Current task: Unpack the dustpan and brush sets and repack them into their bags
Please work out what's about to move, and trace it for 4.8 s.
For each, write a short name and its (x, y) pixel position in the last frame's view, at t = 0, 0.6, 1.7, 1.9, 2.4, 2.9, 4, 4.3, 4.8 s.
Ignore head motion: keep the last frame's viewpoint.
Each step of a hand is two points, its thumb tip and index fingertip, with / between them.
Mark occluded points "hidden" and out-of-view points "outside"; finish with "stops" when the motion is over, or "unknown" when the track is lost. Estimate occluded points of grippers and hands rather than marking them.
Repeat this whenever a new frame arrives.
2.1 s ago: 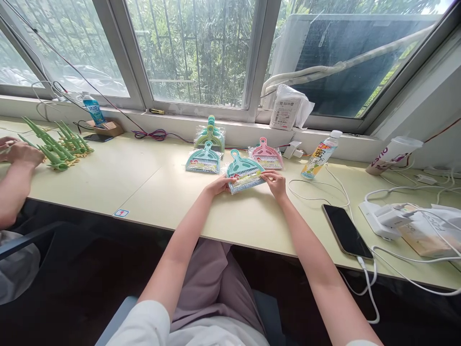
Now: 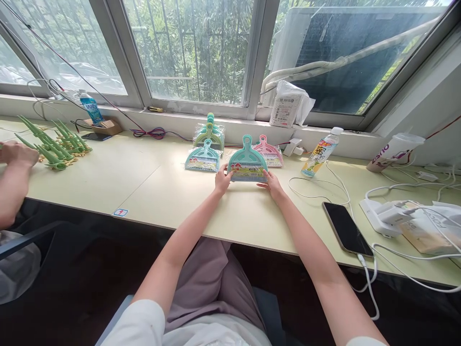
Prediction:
bagged teal dustpan and brush set: (247, 162) (257, 163) (264, 153) stops
teal dustpan: (203, 157) (203, 157) (203, 156) (208, 161) (212, 168) (217, 169) (235, 172) (238, 168) (238, 161)
small teal hand brush: (204, 156) (204, 156) (203, 155) (208, 160) (211, 167) (217, 168) (235, 170) (237, 166) (237, 159)
colorful paper label card: (202, 163) (202, 163) (201, 164) (206, 170) (208, 177) (220, 175) (239, 177) (240, 175) (240, 170)
clear plastic bag: (202, 159) (202, 159) (203, 158) (208, 163) (210, 170) (218, 170) (236, 174) (238, 169) (239, 162)
left hand: (234, 173)/(231, 164) (237, 176)/(237, 169) (218, 175)/(216, 166) (221, 174)/(223, 169) (232, 178)/(237, 178) (208, 174)/(198, 165) (225, 174)/(223, 172) (226, 173)/(223, 169) (223, 170)/(218, 161)
right hand: (262, 171)/(261, 172) (268, 176)/(270, 174) (276, 163)/(281, 156) (278, 161)/(286, 155) (250, 176)/(245, 176) (258, 174)/(260, 166) (259, 168)/(259, 161) (260, 169)/(260, 163) (248, 178)/(246, 180)

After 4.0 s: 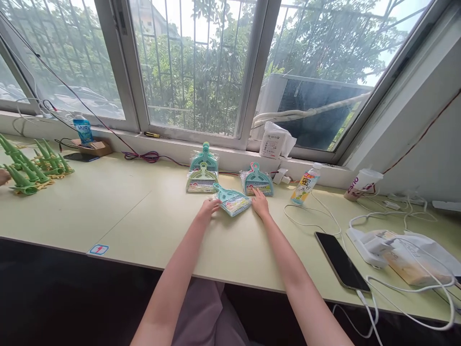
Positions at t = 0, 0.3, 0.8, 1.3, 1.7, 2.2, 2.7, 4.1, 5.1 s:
teal dustpan: (233, 201) (236, 197) (237, 192) (238, 191) (244, 198) (244, 197) (255, 195) (247, 199) (243, 213)
small teal hand brush: (232, 199) (236, 195) (237, 190) (238, 189) (244, 197) (244, 196) (253, 193) (245, 198) (240, 213)
colorful paper label card: (236, 206) (239, 205) (239, 201) (243, 200) (250, 204) (251, 204) (260, 198) (252, 203) (339, 256)
clear plastic bag: (233, 202) (236, 198) (237, 192) (238, 190) (243, 194) (240, 192) (187, 180) (167, 193) (167, 193)
left hand: (222, 202)/(220, 199) (223, 201)/(220, 197) (222, 198)/(215, 188) (225, 200)/(220, 187) (231, 202)/(233, 198) (225, 192)/(225, 193) (185, 195)/(183, 188) (237, 199)/(235, 196) (234, 199)/(236, 204)
right hand: (254, 196)/(253, 189) (256, 198)/(255, 191) (246, 207)/(244, 209) (251, 199)/(249, 202) (255, 200)/(256, 197) (256, 198)/(259, 193) (266, 197)/(268, 193) (258, 199)/(259, 197) (248, 204)/(246, 204)

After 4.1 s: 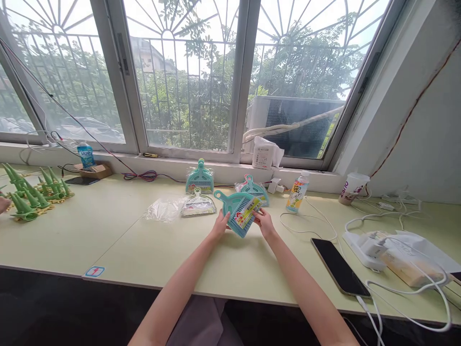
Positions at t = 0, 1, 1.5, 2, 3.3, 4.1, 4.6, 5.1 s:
teal dustpan: (241, 210) (238, 224) (244, 230) (237, 224) (238, 231) (242, 228) (249, 236) (250, 237)
small teal hand brush: (239, 210) (235, 225) (242, 227) (266, 224) (271, 233) (265, 224) (249, 238) (250, 239)
colorful paper label card: (247, 213) (336, 261) stops
left hand: (232, 211)/(231, 208) (229, 212)/(232, 216) (234, 213)/(239, 216) (224, 215)/(227, 221) (226, 215)/(226, 217) (226, 221)/(231, 223) (220, 220)/(230, 213) (224, 219)/(231, 218)
right hand: (252, 210)/(253, 207) (244, 215)/(241, 215) (249, 212)/(247, 219) (265, 207)/(261, 216) (265, 222)/(270, 222) (263, 211)/(265, 212) (242, 226)/(245, 226) (239, 226)/(242, 225)

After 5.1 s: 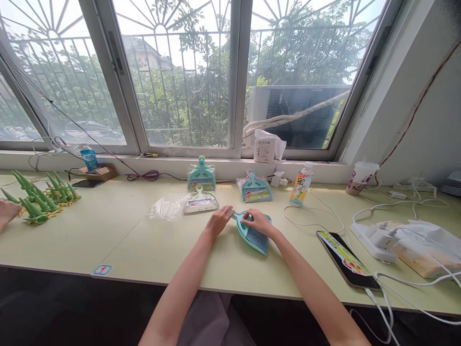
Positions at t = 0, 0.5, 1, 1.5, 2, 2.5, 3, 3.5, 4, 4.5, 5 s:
teal dustpan: (253, 232) (256, 232) (257, 232) (257, 231) (253, 228) (243, 216) (240, 216) stops
small teal hand brush: (253, 234) (256, 234) (257, 233) (257, 233) (253, 230) (242, 217) (239, 217) (239, 215) (237, 208) (237, 215) (238, 215)
colorful paper label card: (343, 254) (343, 254) (343, 254) (343, 254) (343, 254) (343, 254) (337, 250) (261, 204) (242, 217) (241, 213) (249, 208)
left hand: (226, 215)/(234, 214) (228, 219)/(235, 219) (233, 223)/(239, 222) (231, 222)/(237, 223) (231, 214)/(234, 205) (234, 212)/(236, 211) (230, 212)/(232, 211) (232, 207)/(234, 210) (232, 211)/(232, 206) stops
right hand: (242, 221)/(245, 220) (244, 222)/(247, 222) (245, 224)/(247, 223) (245, 224)/(247, 223) (244, 219)/(246, 219) (266, 206)/(264, 206) (325, 246)/(319, 236) (256, 210)/(247, 206) (240, 223)/(229, 218) (249, 213)/(244, 205) (255, 209)/(249, 202)

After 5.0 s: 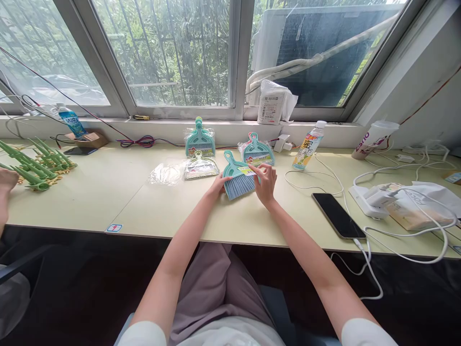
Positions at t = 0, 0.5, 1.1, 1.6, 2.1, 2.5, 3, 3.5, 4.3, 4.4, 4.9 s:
teal dustpan: (238, 178) (237, 178) (244, 182) (250, 183) (253, 184) (251, 184) (250, 183) (240, 169) (244, 173) stops
small teal hand brush: (238, 180) (236, 180) (243, 183) (247, 181) (250, 182) (248, 181) (248, 181) (239, 168) (243, 171) stops
colorful paper label card: (249, 171) (251, 174) (259, 189) (257, 192) (254, 190) (252, 192) (251, 192) (246, 177) (249, 178) stops
left hand: (234, 178)/(233, 172) (233, 178)/(232, 172) (239, 181)/(240, 176) (242, 183)/(244, 181) (242, 187)/(244, 181) (239, 181)/(243, 182) (240, 189)/(243, 179) (233, 180)/(232, 167) (236, 183)/(236, 170) stops
right hand: (255, 173)/(250, 166) (249, 176)/(247, 177) (258, 179)/(266, 188) (254, 182)/(261, 191) (258, 180)/(262, 190) (253, 183)/(262, 189) (250, 182)/(254, 185) (262, 174)/(268, 170) (249, 179)/(252, 176) stops

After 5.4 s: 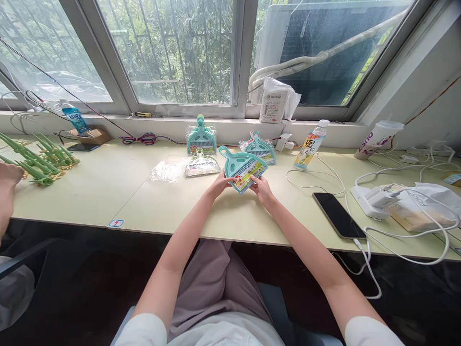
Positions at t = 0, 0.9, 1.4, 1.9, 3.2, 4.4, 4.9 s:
clear plastic bag: (169, 171) (169, 172) (207, 171) hidden (233, 157) (247, 160) (249, 163)
left hand: (237, 180)/(235, 168) (186, 173)/(190, 167) (208, 170)/(213, 171) unknown
right hand: (250, 175)/(251, 174) (253, 175)/(255, 175) (254, 176)/(256, 175) (250, 179)/(251, 178) (249, 175)/(250, 174) (253, 175)/(255, 173) (261, 173)/(262, 172)

